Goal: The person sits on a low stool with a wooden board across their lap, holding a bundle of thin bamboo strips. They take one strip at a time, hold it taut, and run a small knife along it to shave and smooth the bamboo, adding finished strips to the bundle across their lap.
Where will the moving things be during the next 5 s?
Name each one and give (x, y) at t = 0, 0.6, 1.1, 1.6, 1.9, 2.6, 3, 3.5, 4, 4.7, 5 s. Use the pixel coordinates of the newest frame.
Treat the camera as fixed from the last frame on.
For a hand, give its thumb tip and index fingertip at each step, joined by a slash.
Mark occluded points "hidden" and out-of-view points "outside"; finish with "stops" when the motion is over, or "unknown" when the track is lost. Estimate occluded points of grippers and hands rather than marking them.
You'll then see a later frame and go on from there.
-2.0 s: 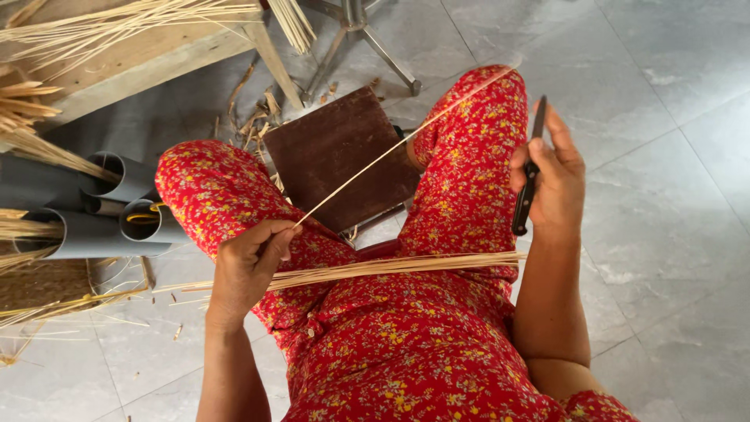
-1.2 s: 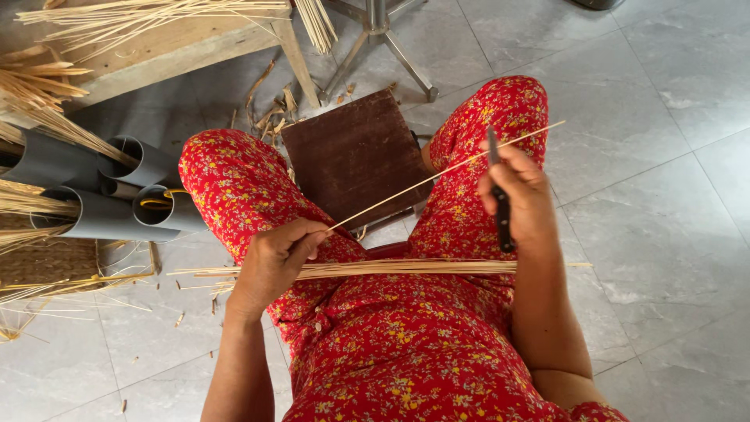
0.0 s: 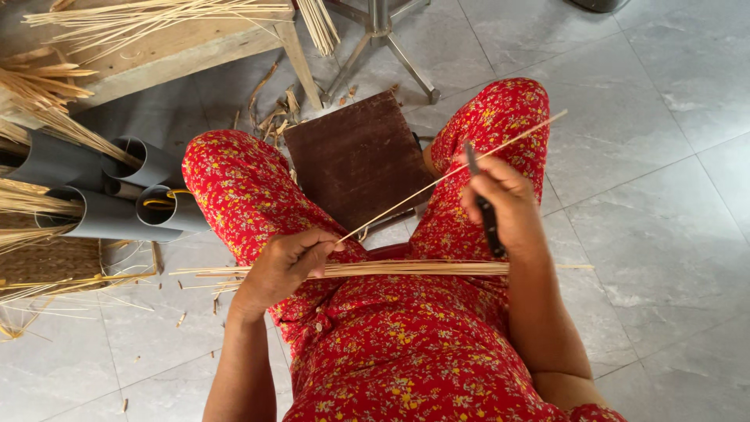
small black-handled knife: (484, 202) (516, 197) (424, 226) (514, 189) (534, 183) (413, 232) (484, 198) (514, 192) (429, 214) stops
thin bamboo strip: (451, 173) (417, 122) (488, 142) (435, 180) (424, 178) (469, 145) (441, 173) (409, 125) (506, 130) (493, 129) (489, 131)
left hand: (327, 249)/(337, 246) (309, 230)/(319, 228) (360, 228)/(362, 225) (311, 239)/(317, 232) (303, 233)/(308, 229) (353, 231)/(354, 227) (321, 239)/(324, 234) (308, 221)/(312, 217) (348, 223)/(350, 218) (344, 225)/(347, 223) (344, 228)/(347, 227)
right hand: (476, 179)/(463, 161) (510, 171)/(502, 144) (410, 210)/(393, 196) (512, 164)/(504, 144) (540, 157)/(536, 137) (401, 215)/(384, 196) (478, 173)/(467, 155) (508, 167)/(504, 140) (411, 201)/(396, 179) (429, 196)/(417, 166) (423, 195)/(407, 177)

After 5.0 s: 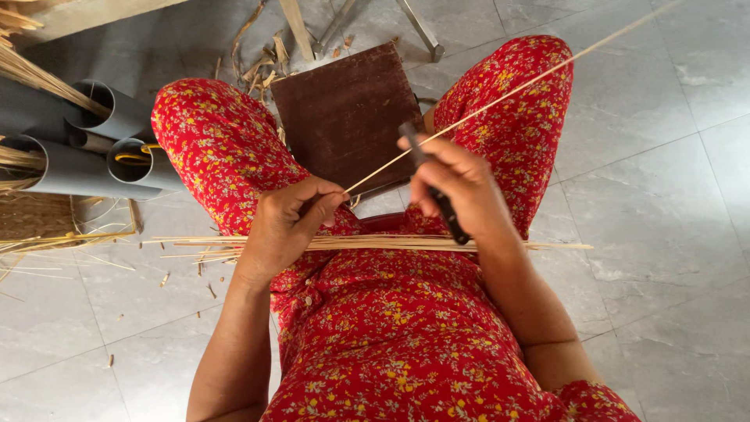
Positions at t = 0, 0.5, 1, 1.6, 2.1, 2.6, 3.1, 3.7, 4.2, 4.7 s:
small black-handled knife: (435, 185) (402, 212) (399, 207) (404, 208) (500, 151) (477, 159) (424, 201) (499, 148) (520, 128) (507, 59)
thin bamboo strip: (506, 96) (532, 95) (495, 92) (500, 98) (491, 106) (487, 105) (458, 115) (479, 112) (466, 101) (435, 13)
left hand: (337, 198)/(341, 196) (346, 199)/(349, 192) (349, 200)/(352, 195) (344, 202)/(348, 200) (319, 213)/(324, 211) (317, 217)/(323, 214) (323, 217)/(332, 217) (298, 223)/(310, 224) (268, 176)/(264, 161) (369, 103)/(357, 76)
right hand: (426, 165)/(409, 143) (393, 193)/(373, 168) (387, 190)/(368, 170) (392, 187)/(373, 166) (494, 125)/(489, 89) (471, 136)/(458, 114) (413, 184)/(395, 151) (494, 123)/(486, 98) (523, 100)/(520, 74) (513, 15)/outside

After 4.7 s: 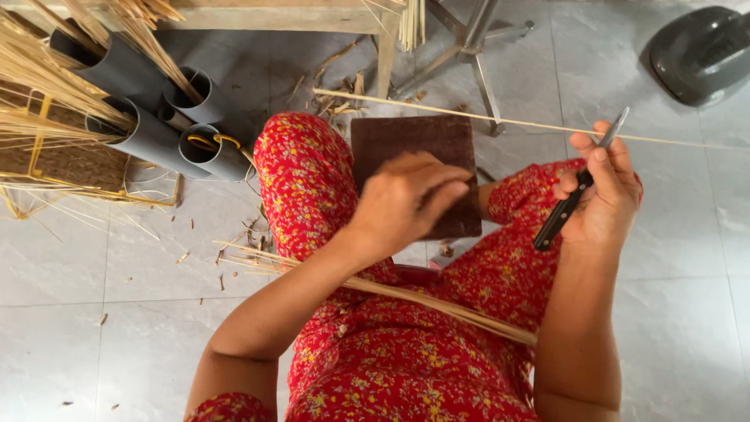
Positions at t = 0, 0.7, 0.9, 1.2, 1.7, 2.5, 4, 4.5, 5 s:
small black-handled knife: (581, 182) (467, 167) (466, 167) (465, 165) (481, 154) (586, 242) (594, 267) (595, 281) (497, 268)
thin bamboo strip: (527, 124) outside outside hidden hidden hidden hidden hidden hidden
thin bamboo strip: hidden hidden hidden hidden hidden (424, 282) (552, 235) (545, 184) (582, 226)
left hand: (461, 191)/(458, 166) outside outside outside (400, 115)/(405, 106) (422, 280)/(418, 277) (391, 248)/(397, 244) (390, 233)/(395, 227) (409, 250)/(412, 244)
right hand: (598, 150)/(603, 129) (461, 141)/(448, 133) (459, 142)/(446, 136) (459, 141)/(446, 137) (481, 140)/(470, 120) (590, 233)/(582, 202) (606, 251)/(620, 216) (605, 257)/(613, 221) (495, 249)/(486, 217)

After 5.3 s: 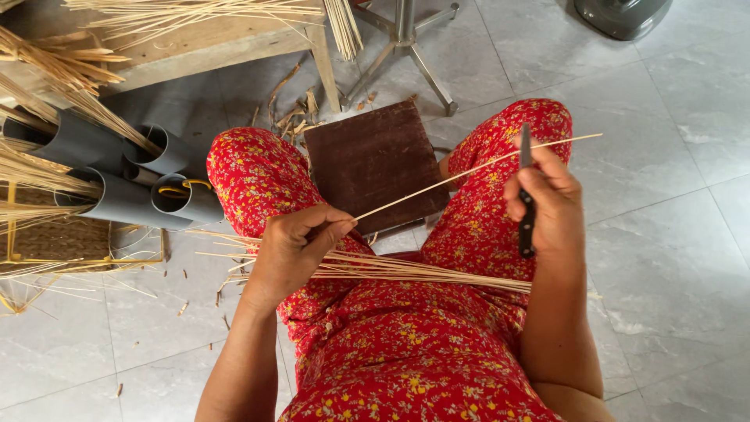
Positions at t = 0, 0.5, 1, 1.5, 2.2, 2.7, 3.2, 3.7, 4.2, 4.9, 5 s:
small black-handled knife: (526, 192) (484, 219) (468, 210) (560, 186) (463, 211) (555, 183) (423, 237) (527, 189) (424, 235) (528, 191) (496, 205)
thin bamboo strip: (475, 169) (485, 127) (492, 153) (423, 124) (469, 166) (438, 166) (495, 138) (446, 179) (515, 124) (417, 91) (433, 166)
left hand: (347, 226)/(349, 221) (357, 214)/(358, 211) (366, 225)/(366, 220) (317, 215)/(320, 209) (344, 235)/(352, 236) (313, 235)/(321, 235) (371, 225)/(379, 226) (335, 234)/(343, 238) (375, 221)/(380, 221) (302, 208)/(309, 201) (312, 205)/(318, 195)
right hand: (524, 171)/(521, 141) (479, 202)/(472, 164) (460, 190)/(446, 167) (561, 160)/(558, 131) (454, 195)/(443, 165) (554, 160)/(559, 127) (409, 223)/(391, 200) (528, 163)/(526, 136) (413, 221)/(397, 196) (531, 165)/(523, 143) (494, 181)/(476, 164)

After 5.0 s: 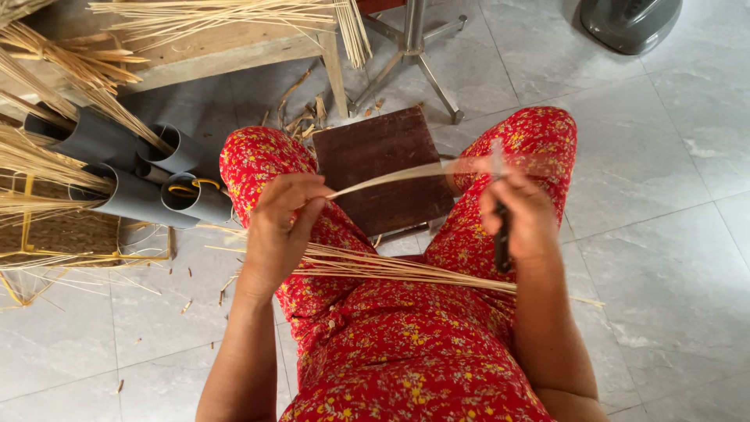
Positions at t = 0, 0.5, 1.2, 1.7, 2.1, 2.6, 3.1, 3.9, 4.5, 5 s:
small black-handled knife: (500, 209) (435, 264) (426, 265) (450, 196) (425, 210) (457, 195) (540, 178) (450, 207) (521, 189) (423, 226)
thin bamboo strip: (439, 168) (433, 247) (403, 252) (430, 154) (480, 97) (458, 146) (406, 140) (450, 162) (420, 151) (449, 155)
left hand: (320, 202)/(326, 193) (372, 206)/(388, 197) (370, 194)/(383, 188) (378, 186)/(389, 174) (380, 194)/(389, 191) (349, 218)/(359, 218) (312, 219)/(323, 217) (359, 224)/(364, 220) (340, 219)/(347, 215) (361, 226)/(366, 227)
right hand: (499, 185)/(481, 168) (425, 250)/(391, 252) (420, 247)/(384, 246) (437, 178)/(413, 156) (412, 190)/(393, 167) (449, 174)/(435, 151) (544, 147)/(537, 120) (440, 188)/(424, 171) (516, 167)/(507, 142) (411, 211)/(392, 191)

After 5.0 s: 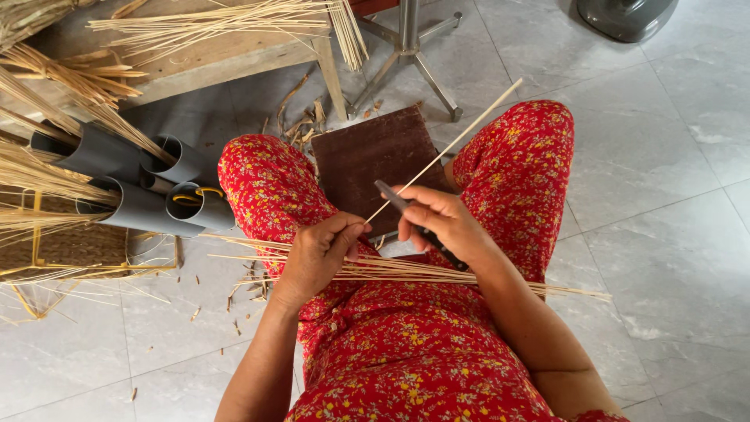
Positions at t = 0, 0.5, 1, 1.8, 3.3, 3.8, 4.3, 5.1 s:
small black-handled knife: (421, 225) (491, 192) (516, 195) (480, 195) (491, 190) (441, 226) (484, 195) (423, 234)
thin bamboo strip: (443, 152) (428, 182) (392, 136) (451, 165) (437, 178) (439, 158) (433, 178) (454, 147)
left hand: (358, 227)/(364, 228) (335, 238)/(344, 238) (320, 222)/(329, 222) (345, 234)/(348, 231) (350, 236)/(355, 235) (357, 229)/(361, 229) (347, 236)/(350, 234) (370, 231)/(375, 233)
right hand: (407, 210)/(388, 191) (487, 168)/(474, 150) (510, 170)/(499, 143) (473, 173)/(465, 148) (484, 168)/(474, 151) (432, 206)/(416, 180) (478, 172)/(467, 153) (412, 220)/(393, 200)

